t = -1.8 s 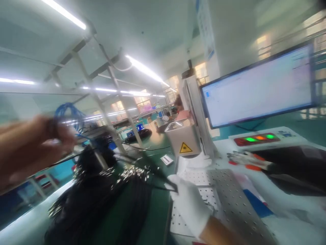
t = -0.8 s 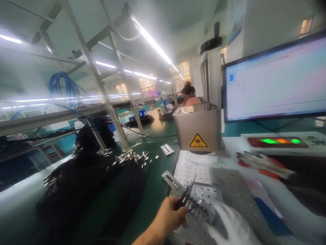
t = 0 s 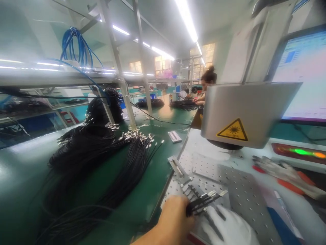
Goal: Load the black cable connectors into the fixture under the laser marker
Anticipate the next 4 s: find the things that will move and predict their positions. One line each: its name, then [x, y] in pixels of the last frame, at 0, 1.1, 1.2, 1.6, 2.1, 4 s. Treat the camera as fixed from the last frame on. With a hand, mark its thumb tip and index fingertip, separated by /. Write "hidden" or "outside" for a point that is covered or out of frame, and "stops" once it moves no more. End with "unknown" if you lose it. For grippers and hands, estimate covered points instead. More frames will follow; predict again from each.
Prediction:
bunch of black cables with silver connectors: [199, 204] [197, 203] [196, 202] [196, 198] [186, 194] [188, 198]
right hand: [211, 219]/[208, 210] [210, 219]/[203, 209] [210, 219]/[203, 209] [209, 219]/[202, 209] [207, 218]/[201, 206] [218, 229]/[199, 203]

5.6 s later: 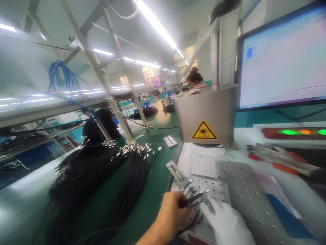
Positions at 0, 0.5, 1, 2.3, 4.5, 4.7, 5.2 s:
left hand: [187, 211]/[187, 211] [188, 214]/[186, 213] [193, 214]/[187, 212] [185, 208]/[185, 207] [184, 203]/[184, 205] [184, 203]/[184, 205] [186, 206]/[185, 207]
right hand: [215, 217]/[201, 203] [218, 224]/[198, 202] [214, 218]/[198, 205] [206, 211]/[196, 202] [203, 203]/[193, 200] [208, 206]/[191, 199] [204, 205]/[192, 201]

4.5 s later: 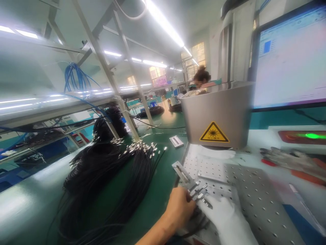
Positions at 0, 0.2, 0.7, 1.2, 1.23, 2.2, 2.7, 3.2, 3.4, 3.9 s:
bunch of black cables with silver connectors: [196, 197] [195, 197] [195, 199] [191, 200] [190, 200] [194, 204] [196, 205] [194, 206] [200, 209] [200, 209]
left hand: [189, 205]/[190, 207] [190, 205]/[189, 207] [192, 208]/[191, 209] [183, 195]/[190, 191] [183, 196]/[190, 192] [183, 214]/[187, 209] [186, 215]/[195, 200] [188, 206]/[193, 200] [194, 210]/[197, 199] [190, 208]/[199, 201]
right hand: [210, 206]/[199, 202] [215, 210]/[197, 202] [211, 208]/[198, 203] [207, 197]/[203, 192] [206, 197]/[204, 192] [206, 198]/[202, 190] [208, 200]/[202, 195] [218, 207]/[200, 199] [227, 207]/[203, 188] [227, 207]/[208, 190]

